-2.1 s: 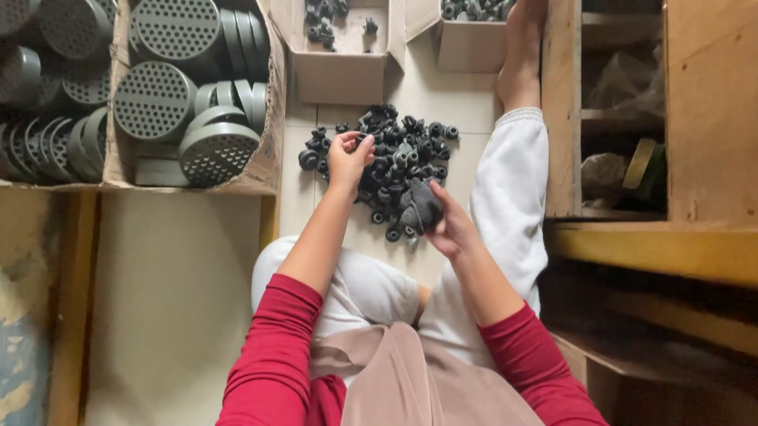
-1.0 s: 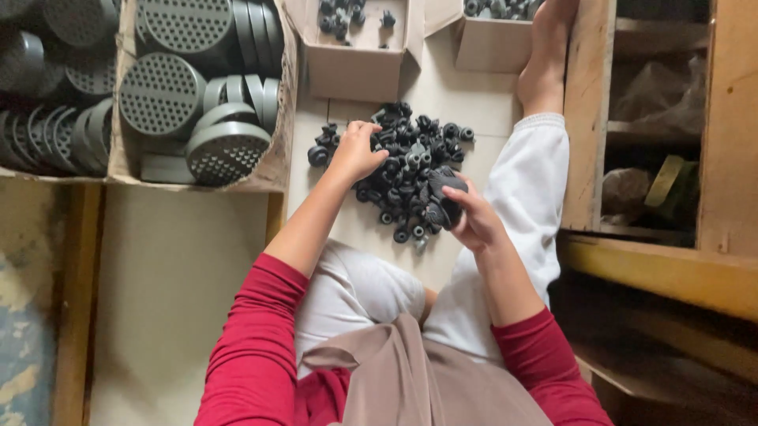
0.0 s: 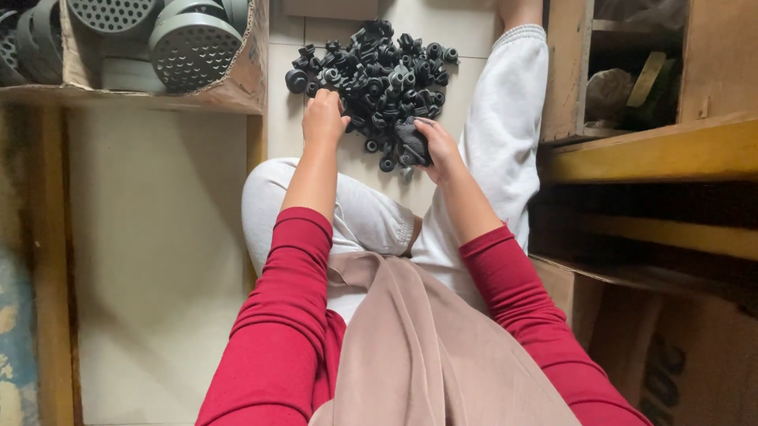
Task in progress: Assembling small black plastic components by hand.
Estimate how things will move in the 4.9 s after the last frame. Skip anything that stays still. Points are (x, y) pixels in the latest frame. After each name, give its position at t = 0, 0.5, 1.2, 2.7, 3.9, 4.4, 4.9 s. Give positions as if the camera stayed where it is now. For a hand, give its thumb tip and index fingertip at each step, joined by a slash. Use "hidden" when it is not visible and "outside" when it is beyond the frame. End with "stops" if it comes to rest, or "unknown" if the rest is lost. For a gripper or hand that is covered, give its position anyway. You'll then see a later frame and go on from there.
dark gray cloth: (412, 142) (410, 133) (399, 131) (412, 105) (412, 103) (417, 101) (403, 111)
small black plastic component: hidden hidden (360, 103) (385, 103) (387, 105) (378, 100) (377, 101)
left hand: (345, 121)/(337, 114) (348, 123)/(344, 108) (358, 109)/(362, 93) (379, 114)/(380, 98) (378, 116)/(380, 104) (367, 106)/(369, 92) (366, 106)/(371, 93)
right hand: (415, 118)/(416, 114) (423, 109)/(416, 112) (393, 134)/(403, 108) (401, 109)/(413, 86) (399, 106)/(414, 88) (402, 102)/(420, 85) (393, 116)/(405, 95)

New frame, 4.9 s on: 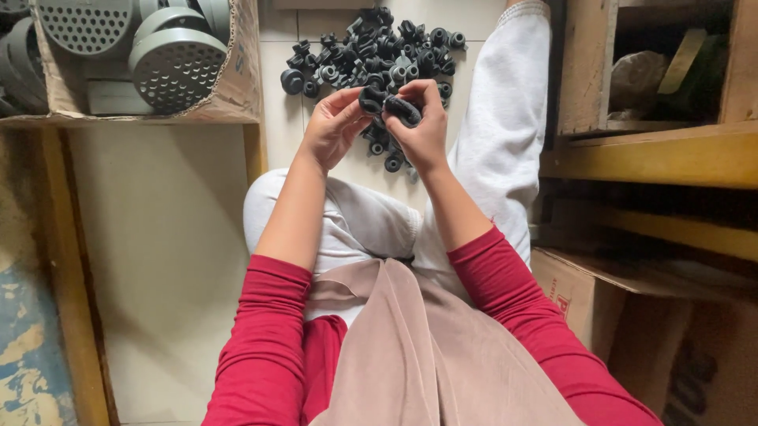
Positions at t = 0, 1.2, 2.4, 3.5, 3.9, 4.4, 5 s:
dark gray cloth: (402, 111) (407, 115) (404, 114) (424, 111) (421, 114) (432, 113) (420, 122)
small black plastic component: (372, 101) (375, 105) (377, 103) (383, 101) (390, 108) (385, 108) (392, 107)
left hand: (360, 106)/(365, 90) (364, 100)/(374, 101) (363, 99)/(370, 104) (371, 108)/(375, 102) (378, 114)/(381, 106) (373, 114)/(375, 104) (383, 117)/(381, 108)
right hand: (390, 117)/(403, 92) (387, 116)/(397, 101) (390, 118)/(402, 103) (409, 111)/(427, 99) (404, 111)/(424, 101) (410, 111)/(422, 90) (398, 117)/(405, 108)

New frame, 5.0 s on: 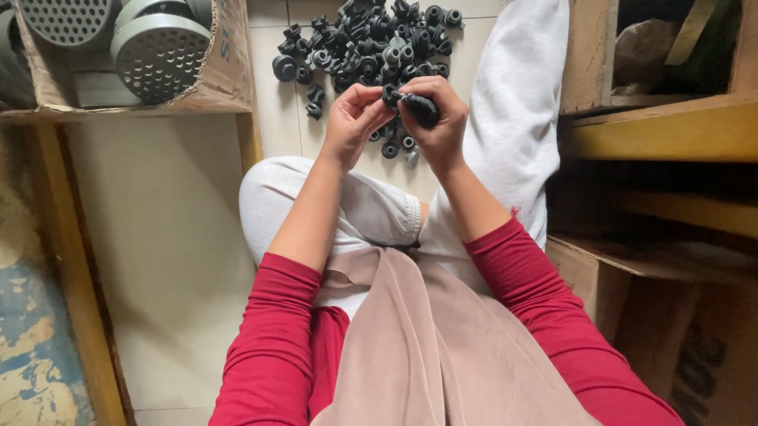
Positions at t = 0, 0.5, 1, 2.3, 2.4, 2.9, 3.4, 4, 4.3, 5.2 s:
dark gray cloth: (420, 110) (422, 107) (421, 109) (429, 95) (428, 96) (424, 104) (411, 117) (431, 104) (407, 106) (411, 111)
small black plastic component: (391, 95) (389, 91) (390, 95) (397, 109) (396, 108) (394, 104) (387, 96) (368, 87) (383, 96) (382, 96)
left hand: (382, 105)/(381, 96) (379, 103)/(379, 94) (381, 105)/(375, 98) (391, 117)/(392, 102) (390, 117)/(391, 102) (381, 107)/(389, 97) (380, 97)/(383, 90) (360, 90)/(364, 86) (370, 102)/(369, 102) (370, 100)/(381, 84)
right hand: (397, 105)/(404, 96) (404, 108)/(408, 95) (404, 109)/(408, 98) (409, 96)/(419, 87) (408, 97)/(419, 87) (415, 91)/(422, 80) (406, 99)/(406, 93) (424, 87)/(431, 85) (391, 106)/(395, 95) (392, 105)/(403, 94)

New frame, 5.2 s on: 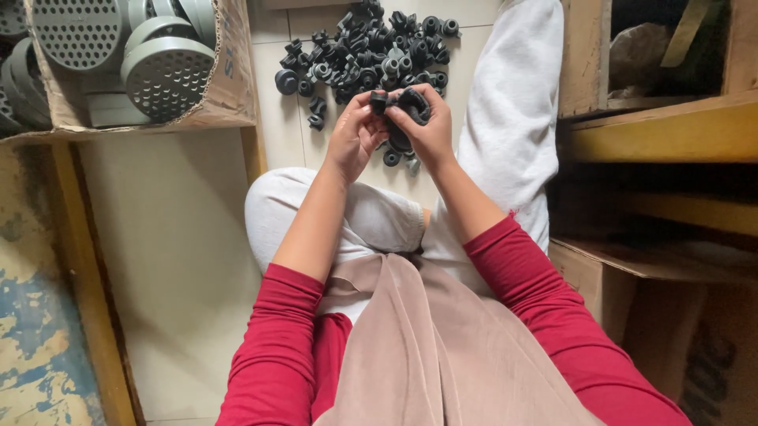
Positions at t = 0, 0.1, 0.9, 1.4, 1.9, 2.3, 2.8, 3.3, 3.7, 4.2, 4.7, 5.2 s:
left hand: (368, 105)/(378, 89) (377, 109)/(383, 98) (379, 111)/(388, 98) (380, 110)/(382, 104) (388, 120)/(384, 97) (395, 123)/(391, 99) (370, 103)/(365, 88) (370, 103)/(372, 86) (373, 107)/(389, 99) (378, 109)/(391, 104) (366, 102)/(377, 89) (372, 108)/(381, 93)
right hand: (388, 110)/(400, 99) (399, 100)/(407, 97) (404, 111)/(396, 98) (399, 120)/(402, 98) (400, 111)/(420, 80) (403, 108)/(424, 86) (394, 109)/(418, 98) (393, 115)/(406, 106) (395, 114)/(402, 93) (396, 113)/(404, 94) (402, 112)/(417, 86) (399, 111)/(418, 80)

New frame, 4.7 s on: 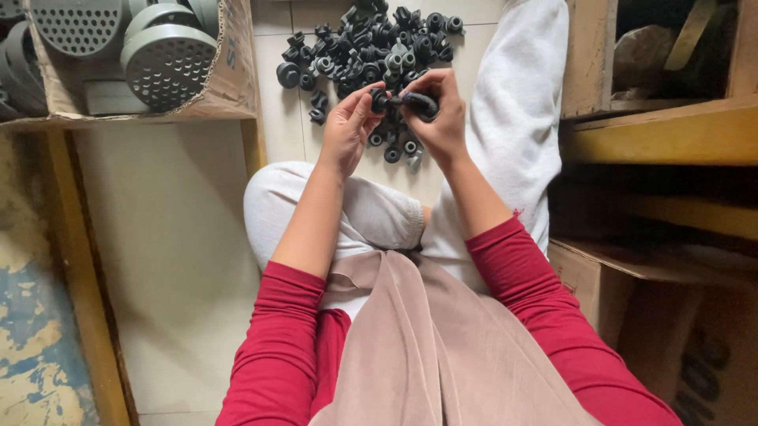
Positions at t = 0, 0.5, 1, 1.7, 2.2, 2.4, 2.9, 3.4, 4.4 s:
dark gray cloth: (419, 105) (418, 109) (405, 135) (423, 111) (424, 110) (423, 109) (423, 98) (417, 103) (433, 102)
small black plastic component: (383, 101) (388, 105) (386, 98) (398, 103) (401, 103) (398, 103) (391, 101) (386, 109) (384, 95)
left hand: (368, 98)/(380, 85) (374, 104)/(384, 90) (380, 101)/(380, 86) (398, 121)/(398, 112) (400, 121)/(401, 115) (397, 123)/(399, 114) (382, 111)/(382, 94) (372, 104)/(381, 93) (377, 109)/(372, 89)
right hand: (405, 109)/(421, 83) (402, 108)/(422, 76) (390, 126)/(404, 101) (412, 108)/(431, 84) (414, 104)/(432, 87) (412, 104)/(428, 87) (406, 102)/(422, 79) (399, 108)/(413, 86) (423, 97)/(445, 75)

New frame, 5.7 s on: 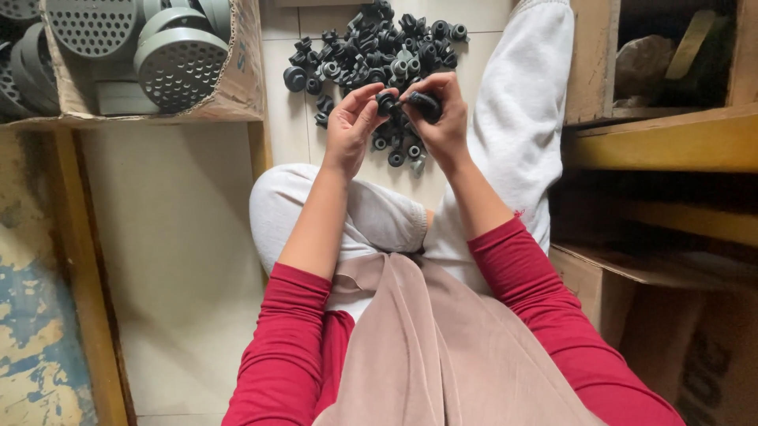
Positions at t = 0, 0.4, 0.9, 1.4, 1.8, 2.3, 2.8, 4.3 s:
dark gray cloth: (424, 106) (422, 106) (429, 104) (425, 106) (421, 107) (434, 104) (462, 63) (429, 116)
small black plastic component: (387, 104) (389, 105) (383, 98) (395, 106) (396, 105) (373, 93) outside hidden
left hand: (377, 106)/(381, 86) (375, 103)/(382, 91) (374, 105)/(372, 88) (387, 109)/(385, 96) (387, 112)/(390, 97) (360, 89)/(364, 78) outside (335, 115)/(333, 103)
right hand: (403, 108)/(423, 87) (405, 108)/(425, 91) (412, 105)/(436, 81) (408, 108)/(429, 87) (403, 103)/(424, 80) (453, 71)/(445, 79) (472, 41)/(480, 30) (441, 89)/(438, 69)

